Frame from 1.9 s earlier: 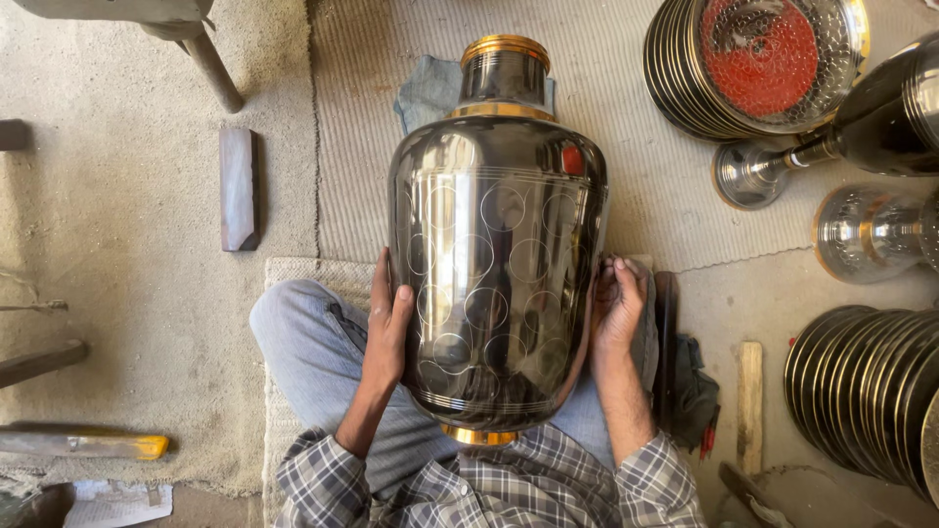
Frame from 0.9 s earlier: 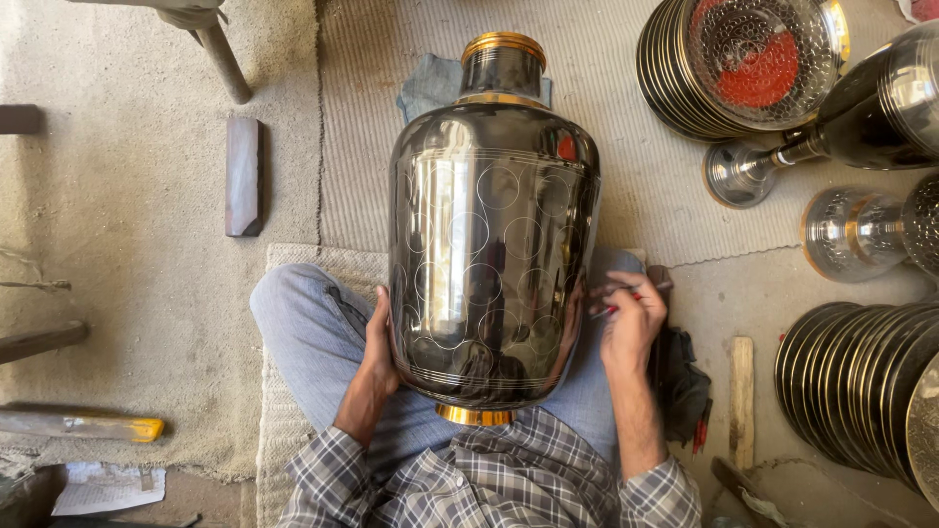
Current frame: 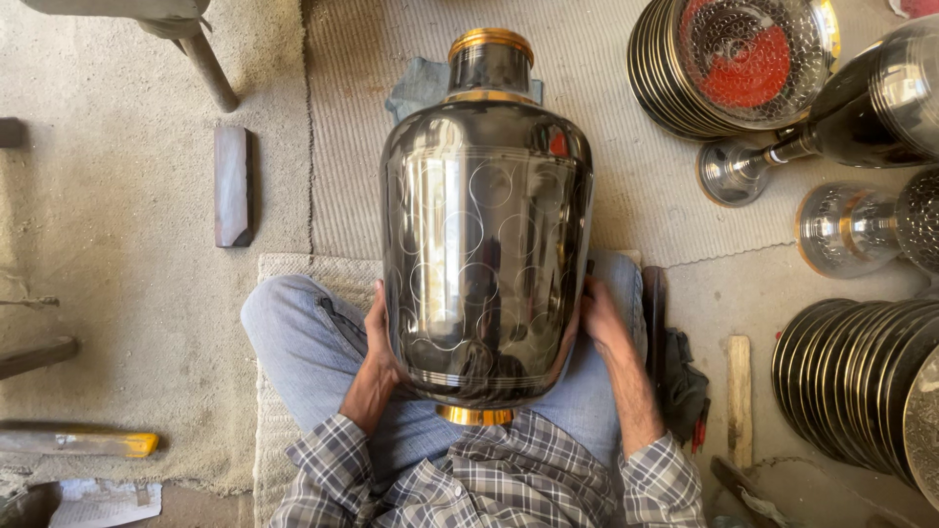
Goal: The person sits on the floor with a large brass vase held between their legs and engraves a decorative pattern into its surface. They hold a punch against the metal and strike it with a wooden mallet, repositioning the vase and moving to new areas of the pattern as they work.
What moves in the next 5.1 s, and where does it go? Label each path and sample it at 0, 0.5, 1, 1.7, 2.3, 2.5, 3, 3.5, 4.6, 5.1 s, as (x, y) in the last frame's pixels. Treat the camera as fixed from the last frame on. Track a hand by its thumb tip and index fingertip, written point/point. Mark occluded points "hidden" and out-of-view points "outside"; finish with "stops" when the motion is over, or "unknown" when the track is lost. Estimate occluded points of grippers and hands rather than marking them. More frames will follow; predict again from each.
large dark engraved brass vase: (486, 242) (494, 156) (468, 107) (456, 118) (456, 118) (461, 109) (455, 181) (455, 196) (462, 160) (464, 141)
steel punch with red band: (590, 271) (591, 184) (551, 135) (576, 204) (608, 170) (559, 139) (542, 238) (546, 226) hidden hidden
left hand: (375, 283)/(420, 281) (389, 196)/(420, 199) (377, 155)/(387, 160) (382, 242)/(370, 219) (370, 204)/(365, 184) (349, 148)/(368, 150) (353, 230)/(371, 241) (348, 196)/(390, 202) (371, 126)/(408, 129) (358, 103)/(396, 115)
right hand: (575, 288)/(571, 266) (568, 200)/(551, 180) (537, 159)/(530, 130) (580, 194)/(572, 194) (585, 167)/(588, 162) (540, 137)/(540, 164) (536, 240)/(524, 273) (543, 224)/(537, 229) (528, 121)/(491, 142) (552, 105)/(524, 111)

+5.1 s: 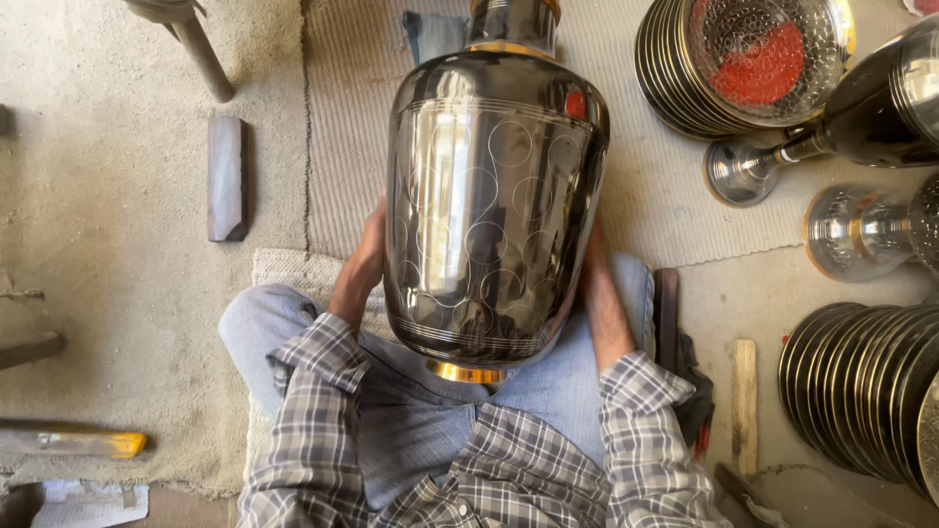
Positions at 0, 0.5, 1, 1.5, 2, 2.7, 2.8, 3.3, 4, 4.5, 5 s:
large dark engraved brass vase: (494, 201) (490, 255) (494, 254) (492, 255) (493, 252) (491, 247) stops
steel punch with red band: hidden hidden hidden hidden (666, 206) (645, 213) stops
left hand: (381, 171)/(420, 175) (380, 249)/(417, 250) (389, 275)/(376, 244) (387, 274)/(376, 245) (412, 197)/(415, 177) (396, 171)/(439, 175) (396, 174)/(438, 177) (400, 190)/(416, 182) (404, 193)/(414, 180) (400, 190)/(428, 182) (398, 197)/(419, 187)
right hand: (605, 177)/(565, 172) (595, 276)/(596, 251) (606, 258)/(598, 254) (597, 261)/(604, 231) (638, 215)/(632, 202) (593, 198)/(566, 203) (594, 199)/(565, 202) (588, 200)/(563, 201) (589, 205)/(565, 204) (588, 210)/(567, 208) (580, 209)/(561, 206)

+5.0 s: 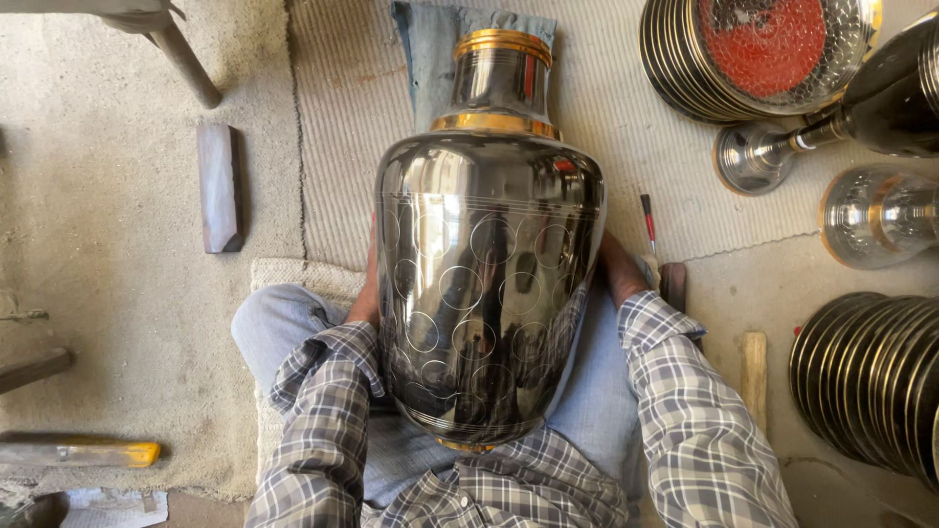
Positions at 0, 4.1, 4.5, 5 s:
steel punch with red band: (648, 224) (652, 219) (680, 215) (526, 310)
small red-banded punch: (373, 217) (326, 252) hidden hidden
left hand: (392, 217)/(414, 203) (349, 241)/(353, 229) unknown
right hand: (579, 224)/(560, 217) (644, 211)/(658, 185) (671, 217)/(685, 198) (528, 323)/(538, 291)

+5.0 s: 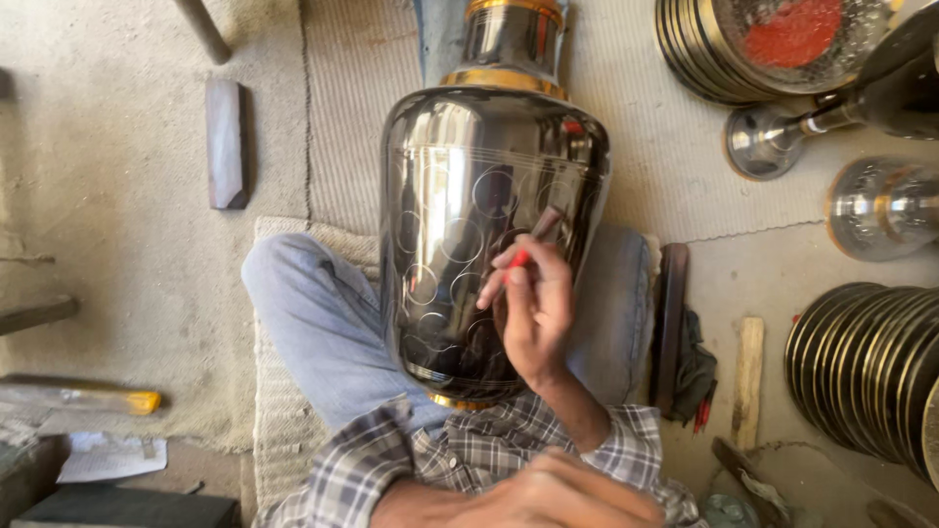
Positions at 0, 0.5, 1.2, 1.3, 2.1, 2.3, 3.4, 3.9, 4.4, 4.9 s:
steel punch with red band: (524, 255) (505, 271) (463, 359) (470, 352) (502, 148) (504, 153) (544, 148) (524, 140) (479, 137) (519, 139)
dark wooden mallet stick: (669, 330) (669, 330) (669, 330) (669, 330) (680, 311) (784, 244) (757, 149) (642, 103) (561, 43) (639, 94)
right hand: (526, 274)/(537, 242) (504, 282)/(503, 258) (471, 379)/(492, 336) (511, 380)/(526, 349) (684, 324)/(704, 300) (710, 337)/(719, 286) (682, 262)/(770, 191) (706, 201)/(725, 86) (704, 102)/(607, 28) (727, 185)/(711, 71)

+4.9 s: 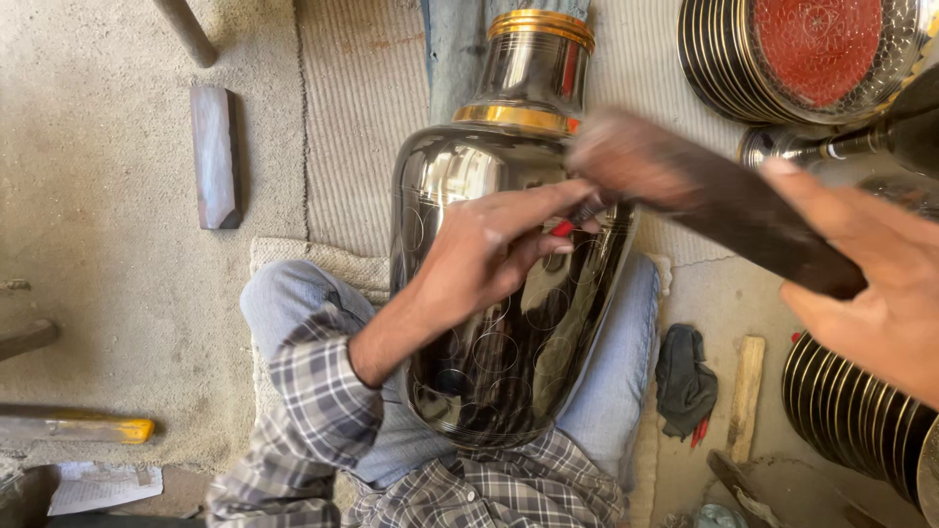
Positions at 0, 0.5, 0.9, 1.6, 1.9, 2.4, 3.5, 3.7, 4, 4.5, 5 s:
steel punch with red band: (569, 224) (595, 241) (590, 239) (499, 229) (493, 236) (506, 227) (579, 234) (594, 253) (604, 291) (621, 256) (620, 264)
dark wooden mallet stick: (716, 202) (842, 296) (816, 216) (831, 103) (616, 111) (615, 131) (750, 182) (786, 233) (701, 327) (711, 311) (813, 332)
left hand: (564, 234)/(591, 190) (579, 258)/(635, 216) (573, 250)/(623, 217) (515, 240)/(494, 186) (511, 240)/(477, 197) (526, 232)/(492, 190) (573, 249)/(599, 201) (580, 265)/(624, 236) (575, 292)/(642, 283) (595, 266)/(666, 243) (596, 270)/(667, 261)
right hand: (786, 277)/(787, 167) (748, 312)/(854, 260) (723, 311)/(799, 214) (746, 205)/(714, 72) (748, 186)/(666, 103) (756, 172)/(644, 107) (757, 299)/(773, 182) (717, 321)/(775, 250) (680, 350)/(759, 322) (674, 348)/(753, 312) (698, 343)/(783, 313)

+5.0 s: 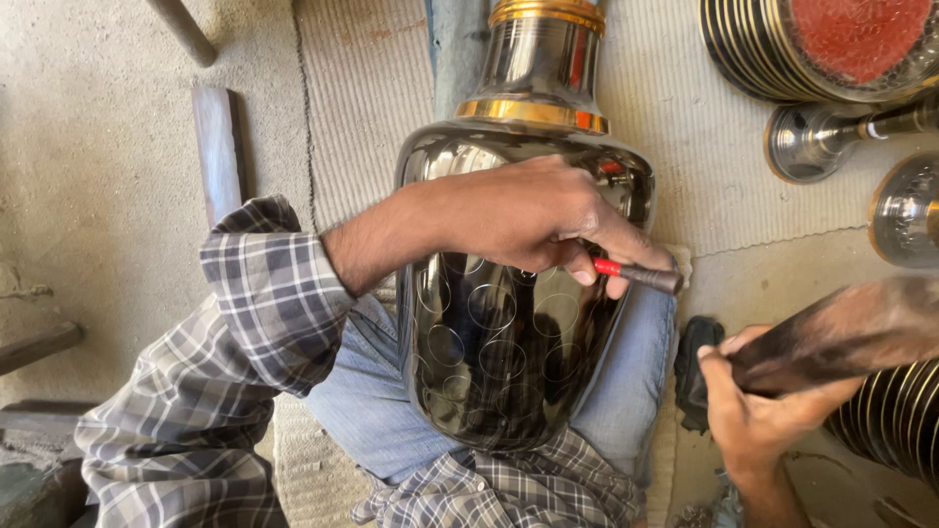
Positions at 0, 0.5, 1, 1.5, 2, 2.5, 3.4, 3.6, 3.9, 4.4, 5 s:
steel punch with red band: (624, 271) (555, 207) (502, 219) (487, 228) (535, 215) (588, 224) (524, 223) (517, 233) (529, 235) (586, 230) (619, 289)
dark wooden mallet stick: (836, 340) (711, 189) (643, 98) (849, 71) (842, 91) (746, 202) (687, 210) (707, 142) (690, 131) (768, 210) (807, 334)
left hand: (599, 277)/(674, 269) (554, 218)/(570, 166) (522, 227)/(484, 177) (517, 229)/(466, 203) (554, 231)/(532, 171) (583, 243)/(606, 187) (542, 239)/(512, 181) (542, 241)/(504, 196) (550, 243)/(523, 200) (582, 254)/(596, 192) (593, 299)/(658, 283)
right hand: (711, 346)/(804, 318) (757, 265)/(777, 162) (795, 182)/(683, 96) (799, 196)/(702, 100) (828, 214)/(771, 108) (797, 288)/(799, 201) (754, 279)/(757, 207) (810, 234)/(816, 143) (801, 216)/(757, 163) (787, 306)/(821, 188) (701, 364)/(752, 330)

